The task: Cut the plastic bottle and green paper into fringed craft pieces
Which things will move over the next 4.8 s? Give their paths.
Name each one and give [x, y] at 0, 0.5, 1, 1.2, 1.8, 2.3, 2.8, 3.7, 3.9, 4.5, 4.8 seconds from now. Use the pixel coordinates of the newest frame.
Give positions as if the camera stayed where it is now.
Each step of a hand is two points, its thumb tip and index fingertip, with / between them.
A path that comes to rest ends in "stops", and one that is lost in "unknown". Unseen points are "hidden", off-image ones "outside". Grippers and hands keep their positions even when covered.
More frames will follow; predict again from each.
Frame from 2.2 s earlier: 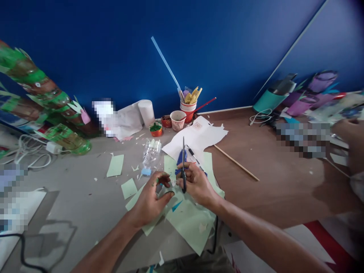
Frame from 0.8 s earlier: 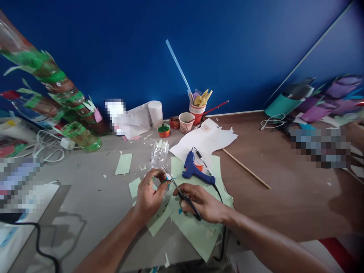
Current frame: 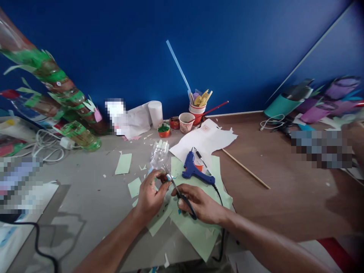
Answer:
black-handled scissors: [179, 192] [178, 193] [177, 192] [177, 192] [177, 191] [184, 183] [182, 187] [180, 191] stops
right hand: [177, 204]/[176, 202] [177, 204]/[178, 203] [175, 202]/[175, 202] [175, 202]/[176, 202] [174, 204]/[176, 202] [182, 189]/[179, 189] [177, 196]/[178, 192] [178, 200]/[179, 199] [179, 200]/[181, 198] [179, 200]/[179, 199] [178, 200]/[178, 199]

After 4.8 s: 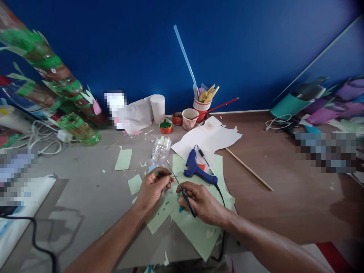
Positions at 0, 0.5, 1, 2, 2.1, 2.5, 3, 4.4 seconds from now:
black-handled scissors: [182, 190] [181, 192] [185, 185] [189, 178] [189, 178] [188, 178] [190, 178] [190, 182]
small blue plastic piece: [172, 177] [170, 177] [170, 177] [180, 190] [180, 189] [181, 189] [182, 192] [174, 178]
left hand: [169, 176]/[169, 175] [168, 174]/[163, 171] [169, 174]/[165, 170] [181, 186]/[176, 176] [181, 186]/[176, 175] [183, 190]/[177, 177] [183, 187]/[179, 179] [174, 180]/[171, 178]
right hand: [180, 199]/[179, 199] [178, 201]/[179, 201] [179, 196]/[181, 187] [181, 192]/[184, 178] [181, 191]/[184, 178] [182, 189]/[184, 175] [184, 191]/[185, 177] [182, 193]/[184, 179]

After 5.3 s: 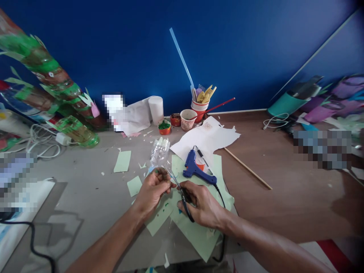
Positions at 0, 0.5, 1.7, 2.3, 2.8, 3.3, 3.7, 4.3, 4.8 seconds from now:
right hand: [183, 205]/[178, 193] [182, 206]/[177, 195] [179, 204]/[182, 204] [178, 204]/[181, 204] [178, 204]/[181, 205] [178, 204]/[177, 200] [178, 204]/[176, 201] [178, 204]/[178, 203] [179, 204]/[179, 203]

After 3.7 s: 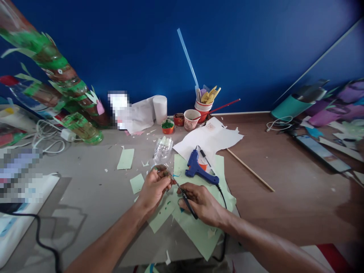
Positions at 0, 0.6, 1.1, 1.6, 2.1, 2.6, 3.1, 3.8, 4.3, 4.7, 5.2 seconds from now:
black-handled scissors: [182, 191] [181, 192] [181, 192] [191, 180] [202, 173] [206, 171] [205, 172] [205, 172] [204, 173] [201, 173] [200, 172]
left hand: [171, 178]/[170, 174] [171, 178]/[169, 173] [170, 179]/[168, 175] [171, 176]/[166, 172] [175, 180]/[171, 177] [177, 187]/[179, 187] [180, 189]/[183, 191] [169, 179]/[173, 178] [170, 180]/[172, 180] stops
right hand: [180, 202]/[178, 199] [180, 202]/[180, 201] [181, 203]/[181, 202] [187, 192]/[186, 184] [196, 185]/[194, 177] [201, 182]/[196, 175] [200, 182]/[196, 174] [201, 181]/[196, 174] [198, 183]/[196, 174] [197, 184]/[194, 175] [196, 185]/[193, 177]

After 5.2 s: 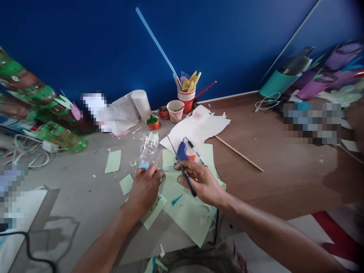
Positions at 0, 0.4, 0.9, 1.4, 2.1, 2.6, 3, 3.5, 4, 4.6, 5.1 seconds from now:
black-handled scissors: [181, 166] [180, 167] [179, 171] [173, 179] [169, 184] [168, 184] [168, 184] [168, 185] [182, 167] [176, 170] [173, 174]
small blue plastic piece: hidden hidden [161, 176] [159, 176] [158, 176] [159, 178] [159, 179] [158, 177] [160, 174] [169, 184] [170, 183]
left hand: [158, 177]/[162, 177] [159, 178]/[160, 179] [157, 173]/[157, 173] [156, 170]/[153, 172] [155, 172]/[154, 173] [157, 176]/[157, 175] [157, 173]/[157, 175] [158, 172]/[156, 175] [160, 175]/[159, 176] [169, 185]/[165, 176] [170, 186]/[166, 177]
right hand: [176, 179]/[176, 171] [175, 180]/[175, 172] [175, 183]/[174, 175] [175, 190]/[172, 182] [174, 196]/[169, 184] [174, 194]/[169, 184] [172, 195]/[168, 184] [169, 196]/[167, 188] [172, 179]/[176, 164] [172, 182]/[172, 168] [175, 187]/[171, 173]

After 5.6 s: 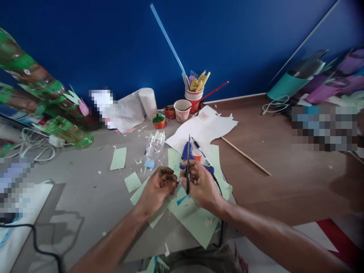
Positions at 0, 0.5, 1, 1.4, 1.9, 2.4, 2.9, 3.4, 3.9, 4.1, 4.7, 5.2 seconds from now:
black-handled scissors: [188, 168] [185, 170] [185, 170] [184, 171] [185, 170] [185, 170] [175, 183] [173, 183] [172, 182] [173, 183] [173, 185] [174, 186]
small blue plastic piece: [179, 180] [177, 182] [176, 182] [177, 182] [177, 182] [175, 181] [166, 173] [166, 175] stops
left hand: [178, 182]/[172, 174] [178, 182]/[171, 174] [176, 184]/[170, 176] [178, 184]/[172, 174] [179, 182]/[173, 173] [175, 181]/[168, 172] [164, 173]/[158, 166] [167, 176]/[160, 167] [169, 176]/[161, 170] [168, 177]/[161, 170] [167, 178]/[161, 170] [165, 177]/[163, 166]
right hand: [181, 179]/[183, 167] [179, 181]/[180, 168] [179, 182]/[180, 166] [180, 183]/[180, 168] [180, 181]/[181, 168] [178, 182]/[180, 169] [176, 196]/[175, 182] [177, 196]/[175, 183] [176, 194]/[174, 182] [175, 195]/[174, 184] [174, 197]/[173, 187] [175, 197]/[173, 188]

